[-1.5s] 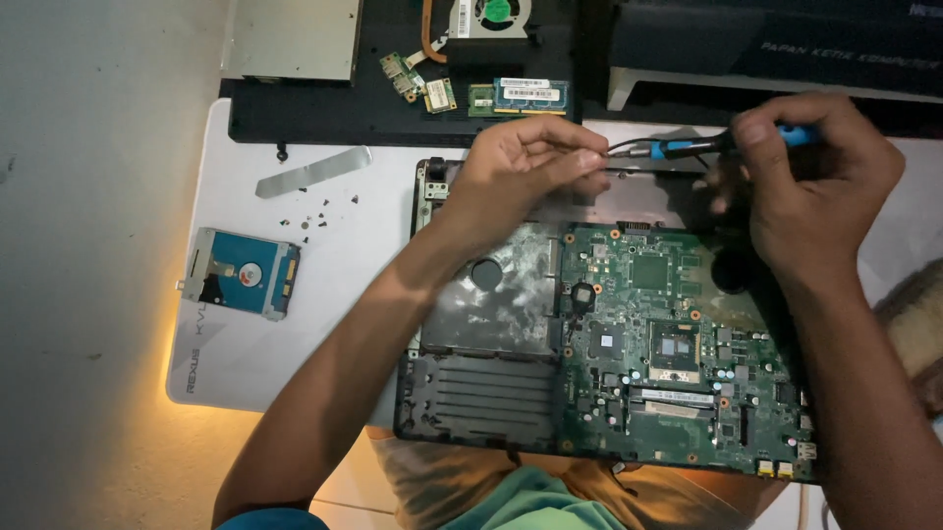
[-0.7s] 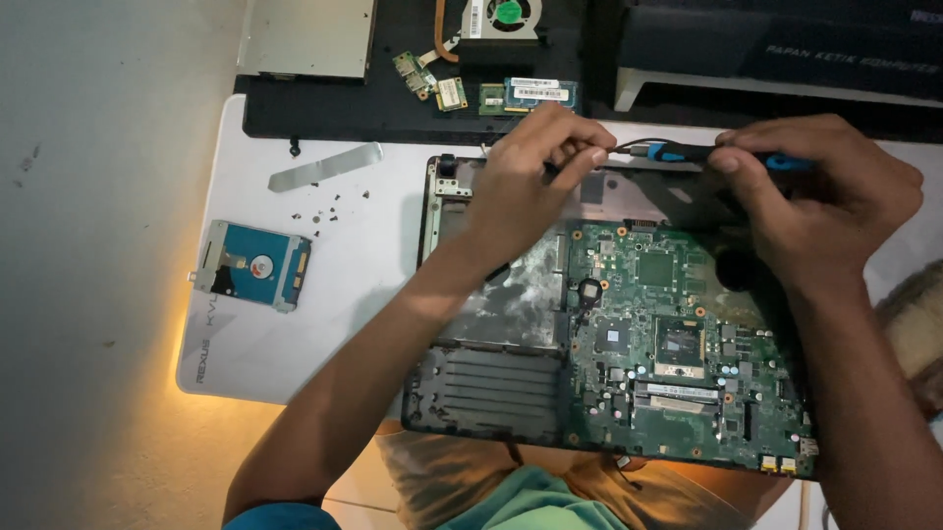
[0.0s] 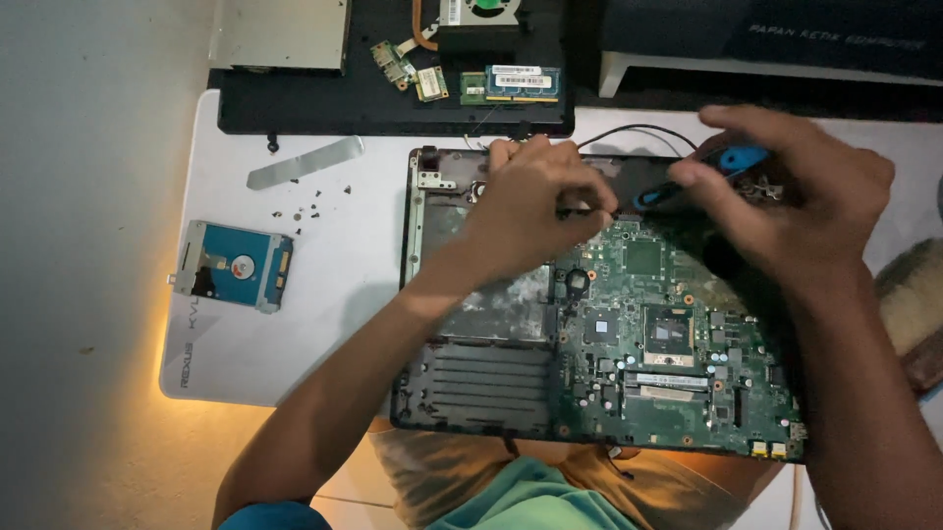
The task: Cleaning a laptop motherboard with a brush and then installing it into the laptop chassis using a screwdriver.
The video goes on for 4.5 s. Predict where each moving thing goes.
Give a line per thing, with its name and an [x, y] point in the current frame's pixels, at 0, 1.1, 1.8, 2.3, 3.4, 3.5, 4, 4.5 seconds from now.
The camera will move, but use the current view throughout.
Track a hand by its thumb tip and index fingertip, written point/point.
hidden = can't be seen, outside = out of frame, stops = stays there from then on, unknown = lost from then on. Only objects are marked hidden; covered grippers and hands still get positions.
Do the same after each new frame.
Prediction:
blue and black screwdriver: [695, 177] [672, 198] [655, 171] [649, 160] [667, 187] [658, 170] [652, 158] [650, 161]
left hand: [605, 224]/[608, 216] [607, 224]/[609, 218] [606, 220]/[591, 198] [606, 222]/[617, 173] [622, 220]/[616, 223] [621, 211]/[620, 219] [619, 209]/[628, 202] [615, 212]/[632, 198]
right hand: [678, 173]/[714, 114] [652, 193]/[660, 142] [600, 181]/[687, 152] [620, 188]/[686, 200] [598, 206]/[674, 190] [647, 195]/[639, 136] [643, 181]/[650, 100] [652, 177]/[642, 115]

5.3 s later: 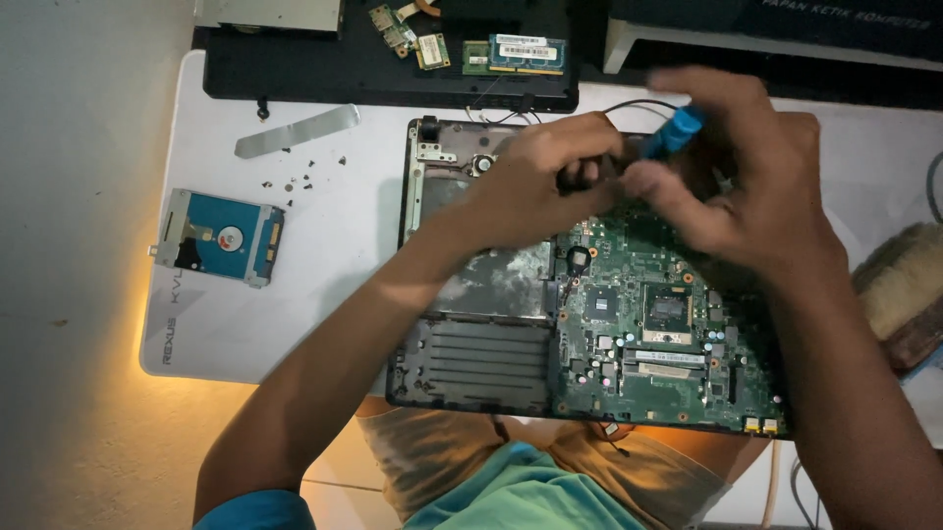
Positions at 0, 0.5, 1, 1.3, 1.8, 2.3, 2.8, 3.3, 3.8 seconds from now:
blue and black screwdriver: [663, 143] [656, 148] [657, 156] [666, 158] [670, 153] [666, 146] [650, 136] [673, 151] [700, 144]
left hand: [634, 191]/[619, 178] [625, 187]/[621, 191] [627, 189]/[620, 188] [627, 199]/[614, 180] [633, 192]/[616, 196] [623, 190]/[624, 191] [623, 181]/[618, 187] [602, 159]/[622, 158] [588, 194]/[583, 194]
right hand: [628, 173]/[661, 76] [648, 171]/[636, 106] [633, 168]/[632, 112] [616, 182]/[653, 120] [646, 185]/[649, 111] [654, 167]/[645, 116] [663, 151]/[674, 62] [642, 156]/[703, 159] [703, 126]/[743, 110]

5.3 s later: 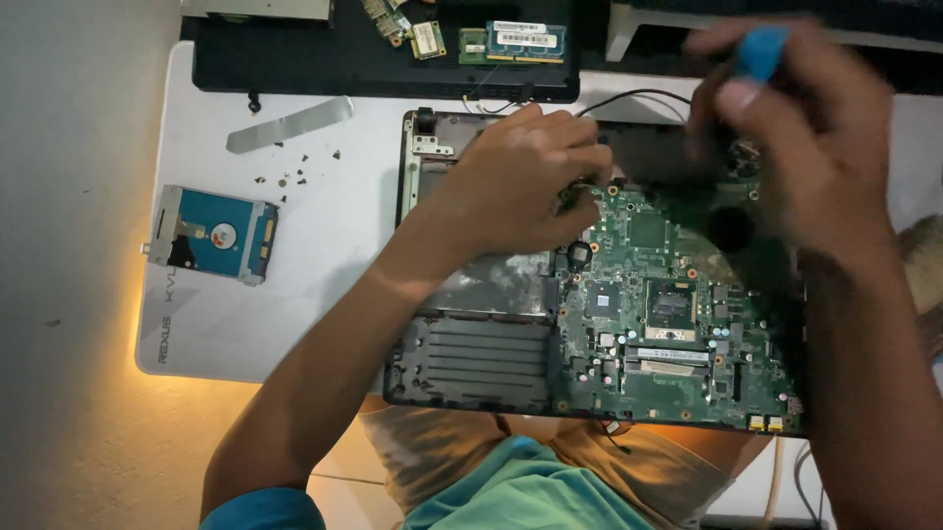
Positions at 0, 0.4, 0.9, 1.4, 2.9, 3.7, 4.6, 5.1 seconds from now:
blue and black screwdriver: [741, 88] [685, 110] [666, 118] [681, 157] [686, 155] [664, 150] [664, 154] [674, 130]
left hand: [585, 194]/[591, 182] [586, 203]/[596, 186] [582, 200]/[589, 195] [624, 200]/[606, 177] [642, 195]/[622, 178] [583, 133]/[601, 148] [593, 200]/[579, 174] [602, 196]/[577, 160]
right hand: [733, 101]/[705, 47] [674, 114]/[684, 56] [660, 126]/[662, 72] [614, 173]/[705, 149] [628, 184]/[682, 102] [710, 165]/[670, 144] [695, 166]/[691, 130] [698, 153]/[695, 107]

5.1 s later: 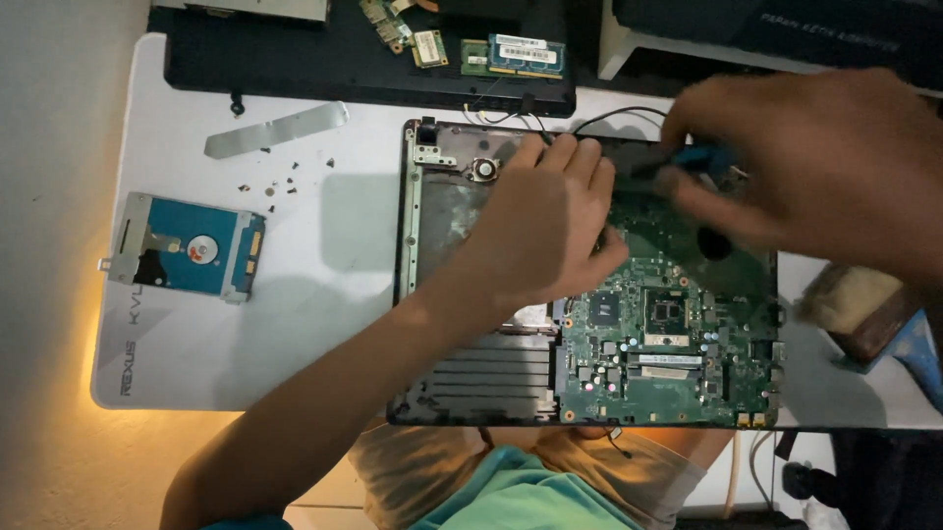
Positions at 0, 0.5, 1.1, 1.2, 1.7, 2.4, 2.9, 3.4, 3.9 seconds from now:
blue and black screwdriver: [678, 162] [640, 203] [636, 207] [637, 206] [643, 209] [644, 208] [646, 194] [639, 187] [638, 187]
left hand: [614, 223]/[589, 187] [633, 296]/[602, 179] [619, 297]/[595, 173] [621, 297]/[598, 179] [618, 231]/[600, 196] [624, 211]/[601, 211] [588, 175]/[577, 167] [589, 179]/[586, 168] [313, 226]/[309, 211]
right hand: [701, 185]/[698, 141] [656, 231]/[640, 186] [658, 215]/[645, 178] [660, 214]/[647, 181] [667, 215]/[648, 181] [660, 216]/[652, 182] [653, 212]/[632, 179] [649, 211]/[633, 173] [640, 208]/[626, 171]

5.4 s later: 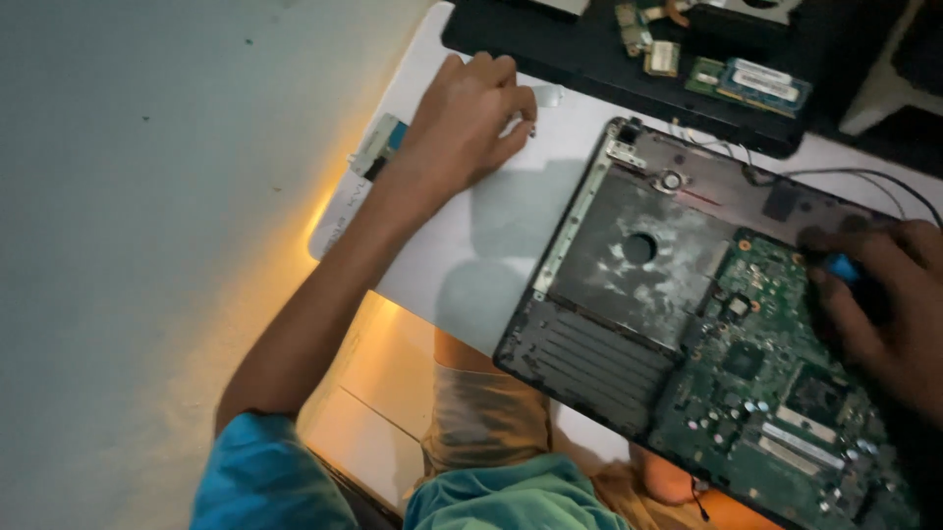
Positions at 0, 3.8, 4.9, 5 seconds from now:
blue and black screwdriver: [835, 265] hidden hidden outside
tiny dark screw: [532, 134] [507, 151] hidden hidden
left hand: [520, 116]/[521, 116] [500, 134]/[499, 137] [631, 211]/[644, 215] [744, 323]/[751, 317]
right hand: [831, 291]/[828, 246] [905, 269]/[911, 251] unknown

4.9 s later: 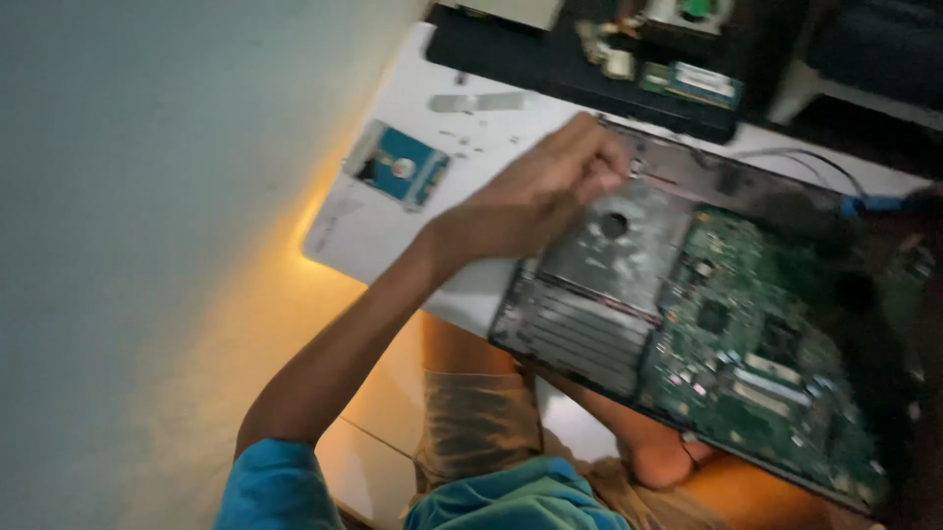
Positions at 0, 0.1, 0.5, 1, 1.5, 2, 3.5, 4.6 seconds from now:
blue and black screwdriver: hidden [920, 274] outside outside outside outside [936, 499] [927, 486]
tiny dark screw: hidden hidden [859, 444] [861, 462] [850, 478] hidden hidden hidden
left hand: [605, 182]/[616, 186] [702, 258]/[709, 261] [833, 435]/[846, 428] [844, 454]/[848, 447] [836, 463]/[841, 459] [829, 471]/[841, 455] [797, 465]/[806, 450] [851, 519]/[886, 463]

